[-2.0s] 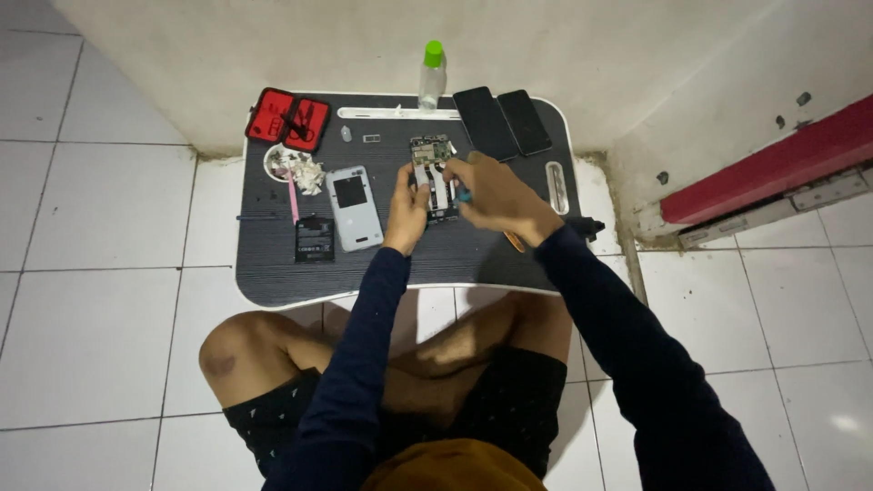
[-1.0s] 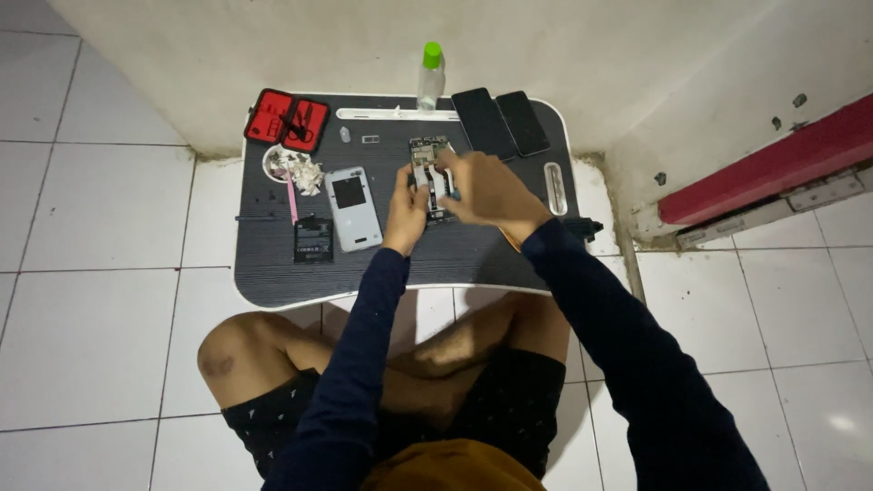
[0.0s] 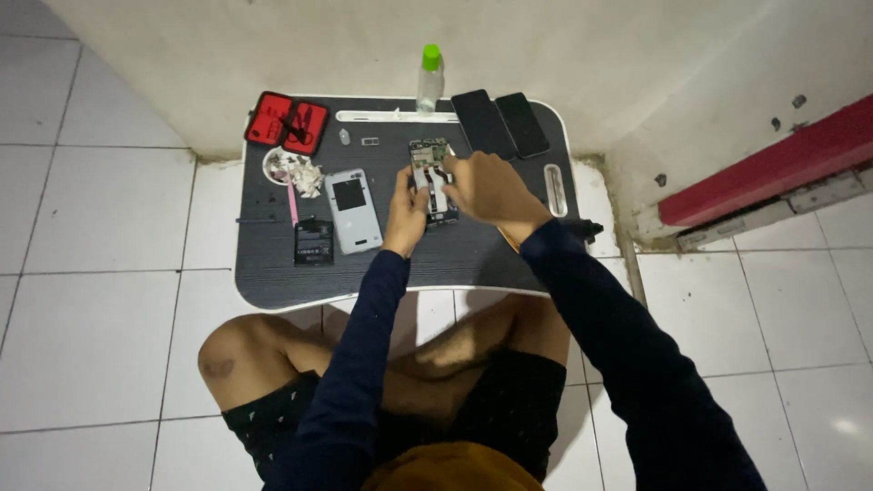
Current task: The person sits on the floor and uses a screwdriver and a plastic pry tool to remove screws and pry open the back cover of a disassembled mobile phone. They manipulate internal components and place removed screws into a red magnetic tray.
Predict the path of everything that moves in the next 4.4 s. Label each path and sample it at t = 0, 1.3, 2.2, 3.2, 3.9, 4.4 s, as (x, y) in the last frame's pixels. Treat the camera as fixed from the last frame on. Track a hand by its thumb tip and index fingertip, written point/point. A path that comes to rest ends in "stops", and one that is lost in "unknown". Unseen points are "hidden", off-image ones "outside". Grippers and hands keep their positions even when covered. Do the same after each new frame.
right hand: (443, 190)/(458, 180) (446, 197)/(437, 176) (456, 186)/(463, 187) (462, 196)/(450, 185) (476, 222)/(485, 215) (467, 237)/(473, 227)

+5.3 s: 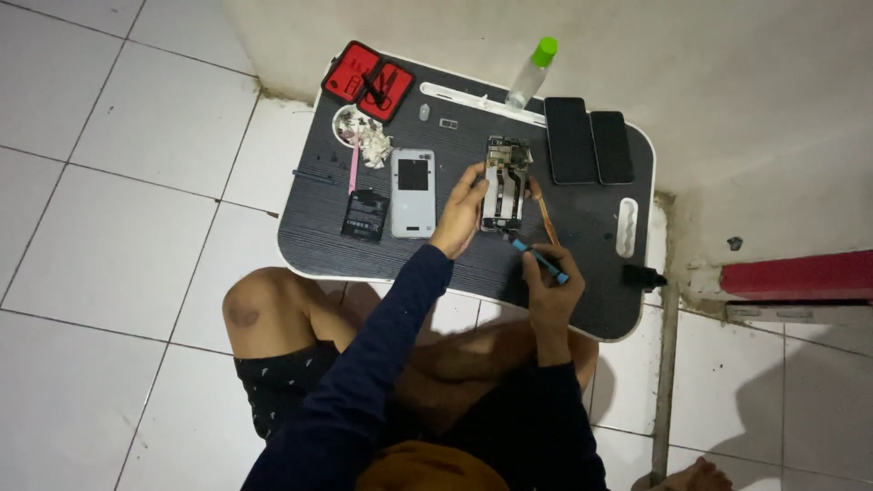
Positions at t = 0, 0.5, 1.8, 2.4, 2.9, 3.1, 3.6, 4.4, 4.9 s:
blue and black screwdriver: (536, 258) (531, 259) (556, 266) (562, 258) (521, 227) (510, 227) (487, 230) (574, 246) (534, 245)
right hand: (528, 250)/(533, 250) (525, 252)/(529, 251) (559, 259)/(556, 256) (573, 252)/(557, 250) (502, 227)/(512, 229) (491, 225)/(500, 219) (493, 229)/(493, 224) (590, 227)/(554, 218) (534, 242)/(539, 241)

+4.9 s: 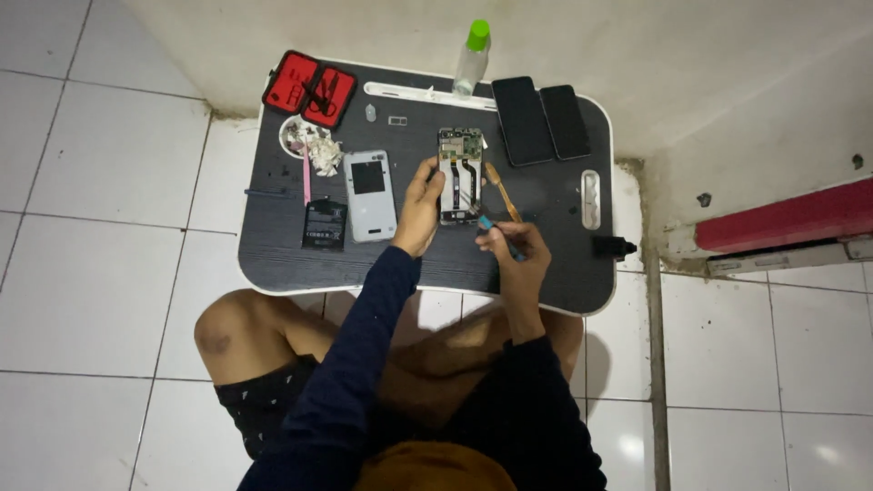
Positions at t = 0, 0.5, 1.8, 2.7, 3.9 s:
blue and black screwdriver: (494, 232) (471, 238) (470, 232) (475, 234) (491, 228)
right hand: (493, 229)/(498, 227) (464, 230)/(472, 230) (466, 230)/(473, 222) (469, 228)/(473, 223) (489, 225)/(489, 222)

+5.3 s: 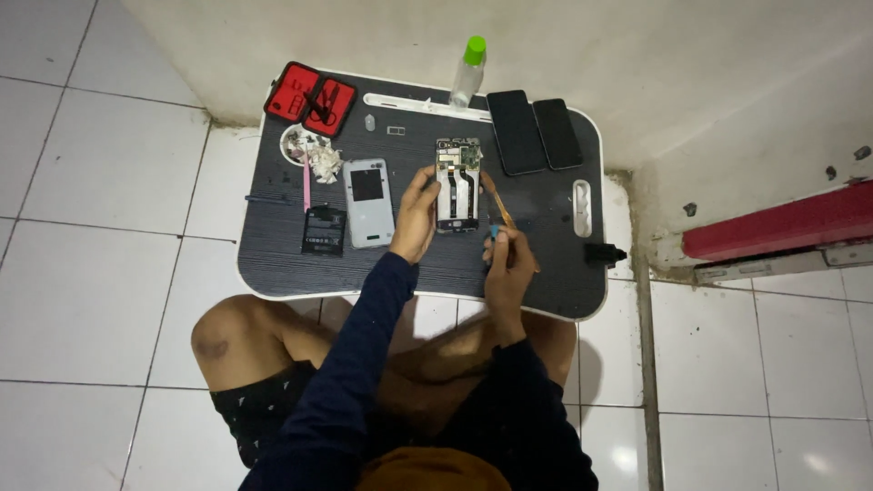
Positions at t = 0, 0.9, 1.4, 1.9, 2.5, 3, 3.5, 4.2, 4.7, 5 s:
opened phone with exposed circuit board: (457, 184) (457, 187) (458, 186) (457, 187) (455, 187) (448, 207) (464, 187) (449, 195) (459, 185) (458, 183)
blue and black screwdriver: (495, 233) (499, 234) (497, 233) (496, 233) (488, 213) (385, 80) (362, 81) (371, 80) (516, 213) (514, 243)
right hand: (504, 235)/(493, 232) (510, 232)/(497, 230) (510, 232)/(497, 230) (509, 232)/(495, 231) (488, 221)/(491, 215) (378, 83)/(383, 77) (361, 83)/(359, 74) (368, 82)/(373, 74) (504, 209)/(520, 207) (514, 241)/(522, 241)

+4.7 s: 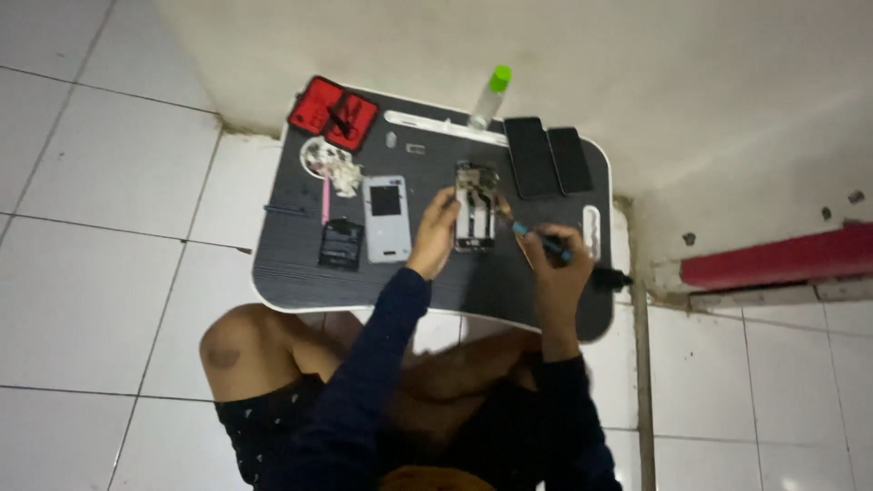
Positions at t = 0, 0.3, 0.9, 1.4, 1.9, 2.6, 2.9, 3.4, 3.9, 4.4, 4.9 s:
opened phone with exposed circuit board: (476, 206) (470, 204) (469, 205) (470, 206) (470, 206) (470, 206) (466, 208) (462, 207) (468, 206) (459, 216) (459, 216)
blue and black screwdriver: (537, 239) (532, 267) (537, 268) (536, 268) (537, 271) (536, 270) (539, 269) stops
left hand: (457, 202)/(464, 188) (458, 202)/(465, 188) (457, 201)/(465, 188) (459, 202)/(466, 188) (457, 203)/(465, 190) (459, 202)/(467, 188) (468, 208)/(465, 192) (474, 224)/(472, 209) (506, 244)/(507, 238) (515, 256)/(516, 254) (517, 256)/(517, 254)
right hand: (526, 234)/(541, 232) (532, 265)/(540, 265) (534, 262)/(540, 263) (532, 262)/(538, 264) (532, 263)/(539, 266) (535, 264)/(541, 266) (537, 265)/(545, 266) stops

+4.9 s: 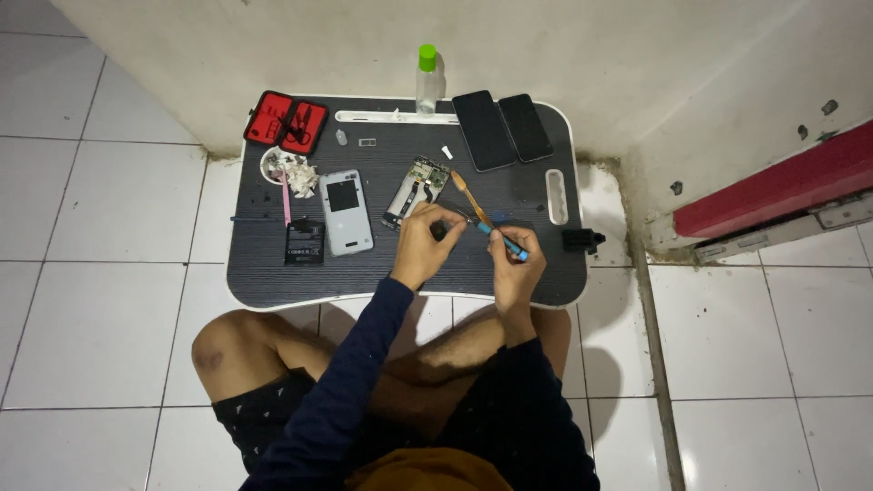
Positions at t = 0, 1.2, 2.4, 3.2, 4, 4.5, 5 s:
blue and black screwdriver: (498, 237) (351, 112) (349, 116) (348, 113) (336, 94) (332, 103) (334, 92)
left hand: (462, 226)/(462, 224) (426, 248)/(411, 211) (422, 243)/(406, 215) (327, 148)/(321, 139) stops
right hand: (495, 232)/(500, 231) (344, 110)/(347, 101) (343, 115)/(341, 106) (343, 111)/(336, 100) (332, 99)/(332, 94) (330, 112)/(334, 108) (326, 105)/(333, 91)

